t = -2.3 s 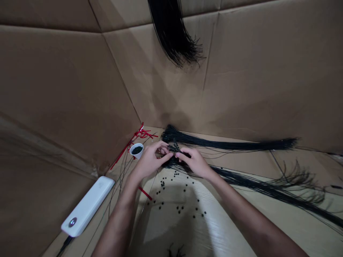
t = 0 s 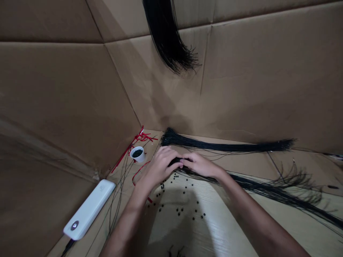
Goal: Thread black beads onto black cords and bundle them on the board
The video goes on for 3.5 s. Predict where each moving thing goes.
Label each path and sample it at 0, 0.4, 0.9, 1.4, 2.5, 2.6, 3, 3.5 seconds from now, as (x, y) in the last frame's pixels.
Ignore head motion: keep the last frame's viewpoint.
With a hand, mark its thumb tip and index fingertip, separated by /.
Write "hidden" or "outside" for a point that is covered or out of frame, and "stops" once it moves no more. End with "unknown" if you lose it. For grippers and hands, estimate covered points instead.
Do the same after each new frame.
small bunch of black beaded cords: (178, 160) (180, 157) (179, 148) stops
left hand: (183, 165)/(183, 161) (184, 164)/(185, 156) (177, 148)/(167, 142) (180, 149)/(176, 149) (177, 146)/(173, 143) (176, 144)/(173, 143) (175, 145)/(173, 143) (178, 145)/(173, 145)
right hand: (179, 161)/(181, 168) (183, 158)/(186, 165) (183, 148)/(184, 154) (182, 148)/(187, 154) stops

